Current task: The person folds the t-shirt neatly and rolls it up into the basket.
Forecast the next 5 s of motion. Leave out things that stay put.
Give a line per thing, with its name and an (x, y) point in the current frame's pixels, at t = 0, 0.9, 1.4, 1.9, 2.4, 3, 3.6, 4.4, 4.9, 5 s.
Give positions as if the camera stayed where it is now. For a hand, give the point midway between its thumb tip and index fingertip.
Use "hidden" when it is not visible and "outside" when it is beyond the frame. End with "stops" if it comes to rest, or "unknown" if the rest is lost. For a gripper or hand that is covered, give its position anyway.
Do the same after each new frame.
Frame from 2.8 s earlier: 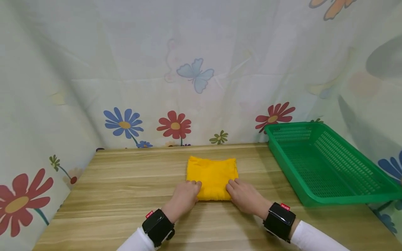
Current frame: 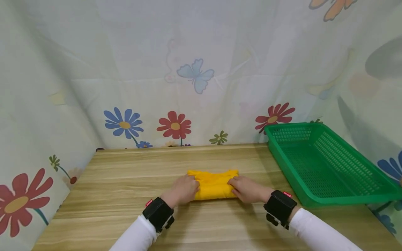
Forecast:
yellow t-shirt: (214, 185) (213, 184) (212, 184) (212, 184) (212, 187) (211, 183) (212, 183) (210, 180) (211, 177) (210, 177)
left hand: (201, 188) (202, 182) (203, 190) (203, 184) (203, 181) (202, 176) (202, 179) (205, 177) (207, 177) (208, 177)
right hand: (232, 186) (232, 184) (232, 186) (231, 184) (231, 181) (230, 176) (229, 175) (220, 179) (217, 175) (216, 175)

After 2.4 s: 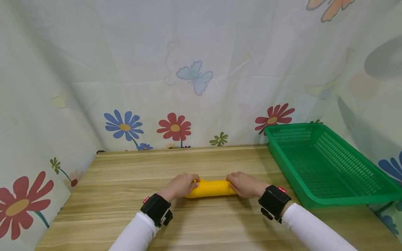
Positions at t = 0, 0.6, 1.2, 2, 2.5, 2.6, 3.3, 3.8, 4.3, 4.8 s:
yellow t-shirt: (212, 188) (211, 184) (212, 184) (211, 182) (211, 179) (210, 178) (211, 178) (211, 179) (211, 179) (214, 170)
left hand: (203, 182) (202, 177) (202, 181) (205, 179) (207, 178) (208, 178) (209, 176) (209, 177) (209, 177) (210, 173)
right hand: (231, 182) (230, 177) (229, 176) (220, 180) (217, 176) (217, 176) (216, 177) (217, 178) (217, 179) (224, 170)

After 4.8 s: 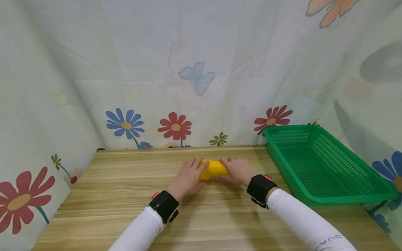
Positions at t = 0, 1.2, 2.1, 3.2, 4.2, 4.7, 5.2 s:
yellow t-shirt: (214, 169) (267, 141) (297, 143) (293, 150) hidden hidden (288, 160)
left hand: (210, 172) (229, 185) (247, 194) (260, 199) (259, 200) (257, 201) unknown
right hand: (223, 169) (272, 143) (303, 144) (298, 152) unknown

